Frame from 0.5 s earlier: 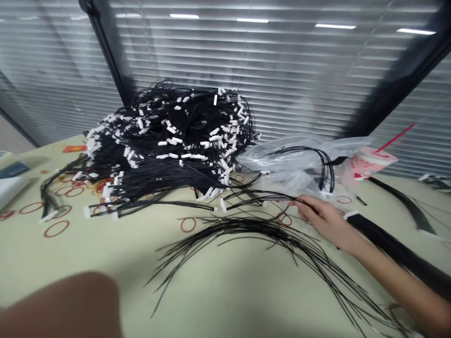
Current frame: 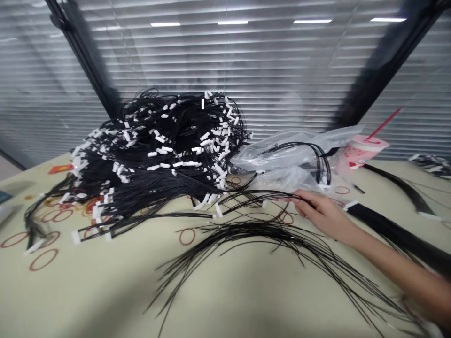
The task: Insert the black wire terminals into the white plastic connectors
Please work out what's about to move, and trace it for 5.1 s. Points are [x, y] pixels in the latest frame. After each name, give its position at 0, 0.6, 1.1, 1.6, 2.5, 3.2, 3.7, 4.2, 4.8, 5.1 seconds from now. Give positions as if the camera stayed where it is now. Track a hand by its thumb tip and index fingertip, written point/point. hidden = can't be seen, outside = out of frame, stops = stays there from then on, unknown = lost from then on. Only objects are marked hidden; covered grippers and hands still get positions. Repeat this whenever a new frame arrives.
partly wired harness with white connectors: [278, 195] [273, 207] [267, 212] [276, 214] [272, 222] [268, 218] stops
bunch of loose black wires: [264, 231] [264, 231] [264, 231] [264, 231] [277, 227] [276, 223] stops
right hand: [293, 199]/[293, 206] [292, 212]/[279, 205] [289, 220]/[281, 205] [178, 289]/[169, 264] [223, 249]/[219, 254] [231, 233]/[232, 241] [232, 234]/[234, 243] [232, 237]/[233, 244] [231, 237]/[229, 239] [240, 235]/[237, 235]

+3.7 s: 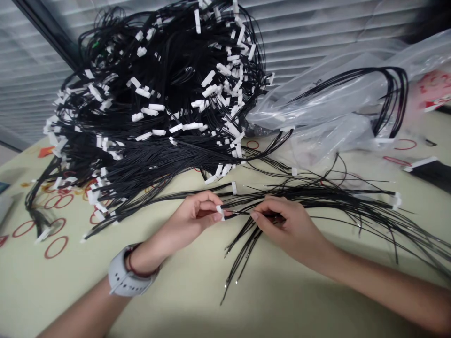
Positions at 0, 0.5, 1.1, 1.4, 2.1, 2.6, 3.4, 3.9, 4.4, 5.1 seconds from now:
left hand: [226, 214]/[222, 207] [228, 217]/[226, 214] [236, 223]/[231, 217] [233, 218]/[228, 210] [235, 222]/[230, 214] [241, 230]/[237, 224] [228, 213]/[226, 205] [228, 216]/[226, 208] [225, 215]/[223, 206] [224, 214]/[222, 205]
right hand: [254, 213]/[256, 222] [255, 217]/[256, 223] [255, 218]/[252, 220] [269, 216]/[265, 216] [255, 226]/[252, 228] [252, 228]/[249, 228] [265, 231]/[263, 238] [256, 224]/[249, 230] [262, 213]/[255, 216] [262, 213]/[262, 220]

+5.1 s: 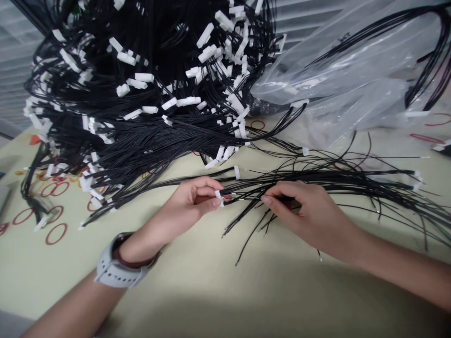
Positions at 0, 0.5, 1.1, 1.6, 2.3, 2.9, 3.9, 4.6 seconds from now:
partly wired harness with white connectors: [317, 176] [323, 176] [323, 176] [326, 176] stops
left hand: [225, 200]/[223, 191] [227, 203]/[228, 197] [230, 205]/[229, 197] [232, 207]/[230, 201] [237, 213]/[235, 205] [239, 215]/[235, 204] [247, 223]/[244, 215] [241, 214]/[239, 208]
right hand: [266, 198]/[266, 205] [267, 202]/[268, 209] [265, 208]/[264, 215] [265, 206]/[265, 212] [263, 210]/[262, 214] [259, 210]/[260, 216] [258, 214]/[257, 221] [261, 213]/[258, 213]

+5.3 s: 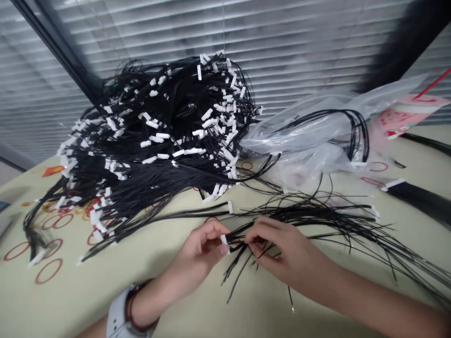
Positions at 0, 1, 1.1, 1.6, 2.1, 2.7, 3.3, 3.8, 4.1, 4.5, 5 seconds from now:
left hand: [230, 242]/[227, 239] [226, 247]/[232, 244] [225, 247]/[231, 245] [226, 236]/[226, 230] [221, 228]/[218, 221] [227, 235]/[226, 226] [230, 240]/[228, 232] [232, 246]/[233, 238] [233, 247]/[234, 239] [235, 249]/[236, 240] [225, 231]/[225, 221]
right hand: [257, 247]/[250, 249] [245, 247]/[242, 251] [244, 247]/[240, 252] [257, 227]/[248, 231] [288, 267]/[258, 265] [244, 245]/[240, 252] [244, 244]/[245, 255] [243, 249]/[248, 259] [241, 247]/[245, 257] [241, 250]/[243, 256] [261, 262]/[247, 254]

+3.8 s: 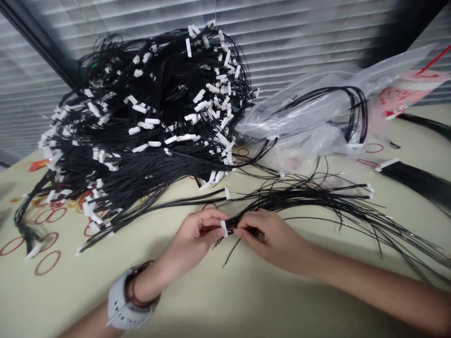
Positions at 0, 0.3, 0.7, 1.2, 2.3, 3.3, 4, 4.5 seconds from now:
left hand: [229, 229]/[230, 222] [230, 230]/[230, 222] [231, 231]/[233, 223] [222, 215]/[221, 206] [222, 217]/[222, 209] [223, 220]/[225, 214] [228, 229]/[231, 225] [225, 216]/[223, 213]
right hand: [239, 231]/[244, 240] [237, 230]/[242, 239] [237, 233]/[239, 238] [257, 242]/[244, 235] [253, 230]/[234, 227] [253, 226]/[248, 228] [249, 228]/[243, 228] [267, 237]/[261, 239]

